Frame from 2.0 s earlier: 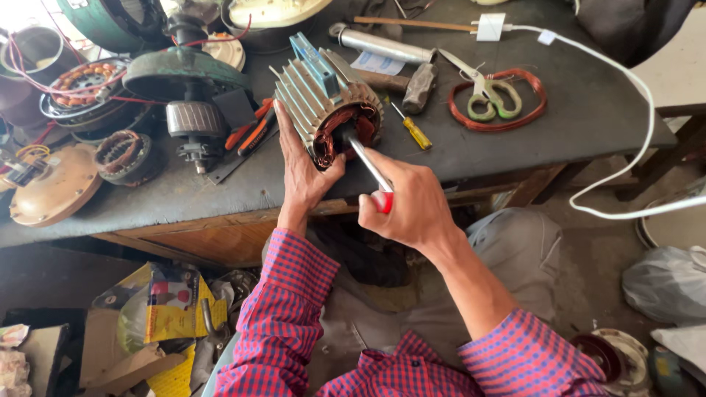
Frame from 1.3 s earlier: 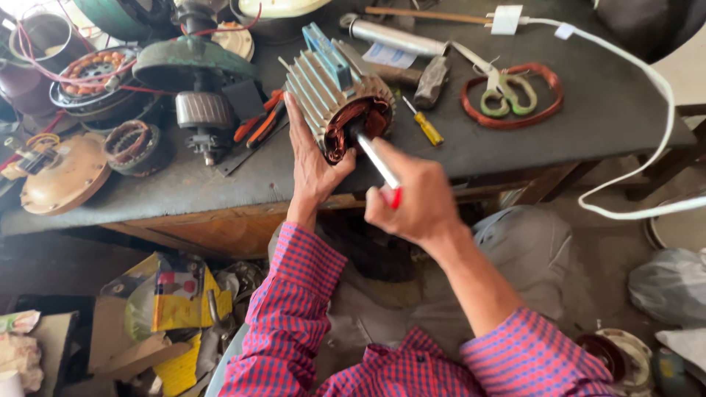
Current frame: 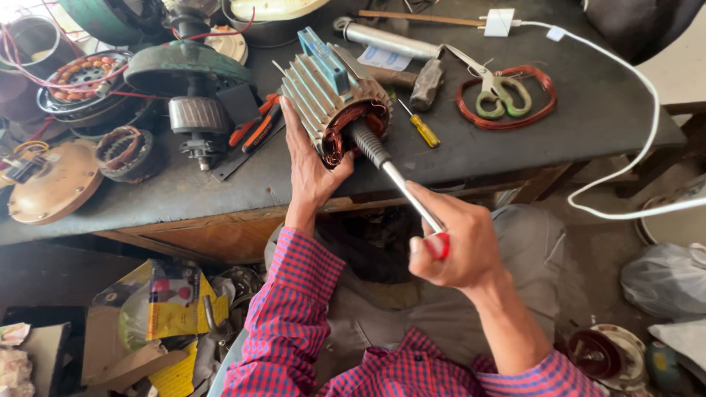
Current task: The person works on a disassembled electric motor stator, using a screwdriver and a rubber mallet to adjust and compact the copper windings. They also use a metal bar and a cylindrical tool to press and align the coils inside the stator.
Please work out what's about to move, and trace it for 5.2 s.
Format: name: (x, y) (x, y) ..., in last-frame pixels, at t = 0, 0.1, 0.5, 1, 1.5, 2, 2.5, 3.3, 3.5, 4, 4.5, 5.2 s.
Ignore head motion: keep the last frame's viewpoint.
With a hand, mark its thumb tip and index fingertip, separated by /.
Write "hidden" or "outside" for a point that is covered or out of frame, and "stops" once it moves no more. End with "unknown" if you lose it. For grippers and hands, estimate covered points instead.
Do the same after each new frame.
red-headed mallet with grey grip: (397, 180) (392, 182) (400, 190) (411, 191) (400, 187) (388, 170) (369, 162) (378, 157) (375, 157) (373, 149) (364, 155) (372, 159)
right hand: (405, 242)/(405, 182) (408, 245)/(408, 185) (420, 256)/(417, 197) (426, 256)/(426, 200) (418, 251)/(416, 196) (392, 225)/(394, 174) (367, 198)/(368, 148) (390, 196)/(388, 164) (390, 190)/(387, 161) (381, 180)/(380, 150) (372, 175)/(373, 145) (380, 193)/(383, 168)

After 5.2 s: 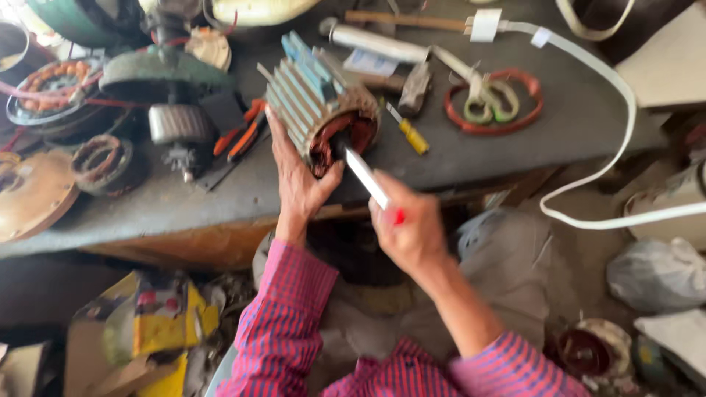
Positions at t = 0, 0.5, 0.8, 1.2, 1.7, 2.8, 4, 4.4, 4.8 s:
finned motor stator with copper windings: (321, 110) (321, 112) (321, 116) (319, 107) (317, 107) (317, 103) stops
red-headed mallet with grey grip: (362, 171) (418, 191) (512, 153) (540, 80) (546, 78) (535, 84) stops
left hand: (342, 166)/(266, 113) (342, 167)/(266, 112) (337, 167)/(265, 110) (318, 162)/(261, 97) (329, 165)/(256, 96) (315, 173)/(267, 119) (330, 178)/(372, 136) (329, 167)/(368, 135) (330, 166)/(355, 127)
right hand: (371, 203)/(373, 178) (456, 228)/(446, 205) (547, 198)/(540, 177) (550, 116)/(554, 103) (549, 129)/(565, 101) (312, 165)/(319, 146) (318, 159)/(327, 162) (322, 157)/(327, 166) (321, 152)/(331, 174)

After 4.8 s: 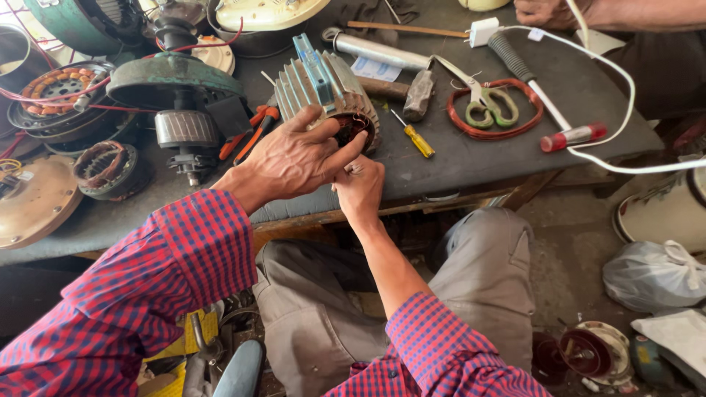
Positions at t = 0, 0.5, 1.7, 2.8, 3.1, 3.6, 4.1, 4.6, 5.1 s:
flat steel bar: (250, 153) (250, 153) (250, 153) (250, 153) (251, 156) (267, 193) (282, 286) (346, 288) (386, 269)
left hand: (337, 169)/(362, 130) (336, 177)/(358, 135) (323, 155)/(281, 100) (259, 170)/(236, 136) (242, 174)/(221, 138) (246, 211)/(222, 175) (276, 332)/(272, 316) (338, 393)/(336, 368) (394, 369)/(385, 338)
right hand: (327, 155)/(336, 178) (330, 161)/(336, 168) (330, 169)/(330, 159) (341, 273)/(338, 269) (341, 276)/(339, 272) (343, 284)/(340, 276) (361, 282)/(357, 268) (434, 58)/(432, 51) (396, 63)/(401, 44)

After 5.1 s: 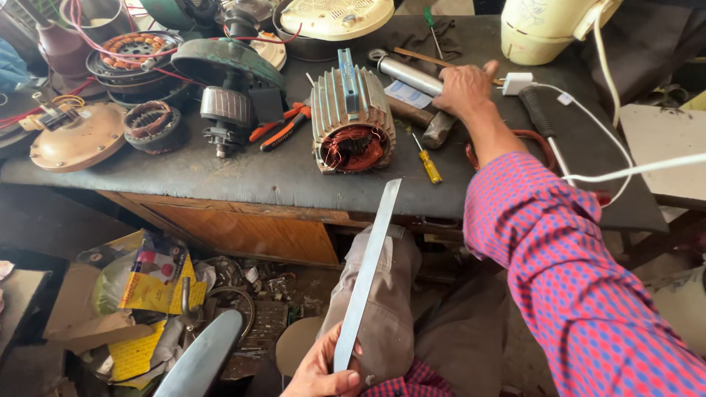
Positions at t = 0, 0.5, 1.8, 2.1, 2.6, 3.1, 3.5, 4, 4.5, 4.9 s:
flat steel bar: (366, 276) (355, 274) (384, 257) (381, 255) (376, 216) (376, 218) (376, 222) (375, 227) stops
shiny metal cylinder: (419, 79) (451, 83) (465, 171) (461, 171) (434, 185) (413, 191) (418, 191) (421, 188) (417, 186) (427, 186)
left hand: (354, 378)/(354, 347) (366, 344)/(366, 325) (408, 262)/(402, 253) (402, 252)/(396, 244) (394, 210)/(390, 204) (392, 211)/(390, 200) (395, 219)/(392, 208) (394, 222)/(392, 211) stops
right hand: (430, 97)/(439, 81) (443, 86)/(458, 73) (482, 203)/(466, 172) (466, 207)/(457, 176) (432, 212)/(442, 179) (410, 220)/(427, 179) (412, 220)/(430, 177) (415, 218)/(435, 176) (411, 222)/(431, 179) (420, 222)/(441, 181)

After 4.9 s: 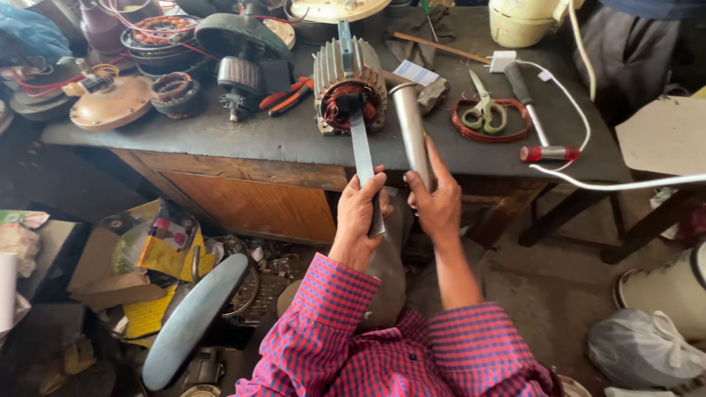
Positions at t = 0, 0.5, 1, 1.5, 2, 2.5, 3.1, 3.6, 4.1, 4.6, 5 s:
flat steel bar: (364, 168) (364, 166) (360, 170) (357, 172) (359, 178) (360, 179) (360, 182) (364, 184) (366, 188) stops
shiny metal cylinder: (414, 141) (410, 150) (415, 141) (406, 145) (414, 150) (389, 151) (400, 147) (385, 149) (411, 144) stops
left hand: (382, 176)/(380, 169) (382, 176)/(381, 170) (371, 173)/(375, 167) (368, 177)/(373, 169) (373, 185)/(376, 177) (372, 185)/(375, 175) (373, 192)/(378, 182) (377, 197)/(381, 185) (382, 202)/(384, 192) stops
right hand: (408, 174)/(427, 139) (407, 183)/(421, 148) (406, 183)/(426, 145) (407, 184)/(424, 146) (414, 185)/(430, 151) (395, 189)/(407, 149) (407, 190)/(421, 151) (393, 186)/(405, 147) (412, 185)/(429, 145) stops

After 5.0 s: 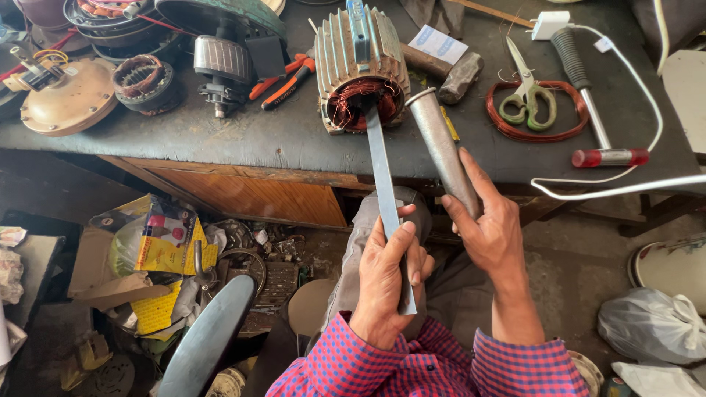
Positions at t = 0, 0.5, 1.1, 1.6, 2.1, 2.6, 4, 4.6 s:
finned motor stator with copper windings: (361, 69) (361, 69) (361, 69) (361, 69) (361, 69) (361, 69) (360, 57) (361, 48)
flat steel bar: (387, 206) (385, 207) (385, 211) (322, 231) (278, 154) (296, 117) hidden (279, 135)
shiny metal cylinder: (445, 154) (440, 156) (419, 165) (493, 118) (478, 40) (487, 46) stops
small yellow screwdriver: (449, 122) (449, 122) (449, 122) (449, 122) (449, 122) (449, 122) hidden (445, 50)
left hand: (407, 223)/(411, 210) (405, 225)/(408, 211) (404, 230)/(407, 216) (315, 322)/(319, 288) (271, 205)/(257, 162) (295, 141)/(284, 102) (345, 107)/(307, 19) (346, 81)/(311, 26)
right hand: (443, 198)/(465, 150) (439, 200)/(460, 152) (425, 207)/(441, 159) (489, 164)/(513, 110) (487, 61)/(478, 37) (446, 141)/(453, 119) (389, 71)/(404, 32) (423, 39)/outside

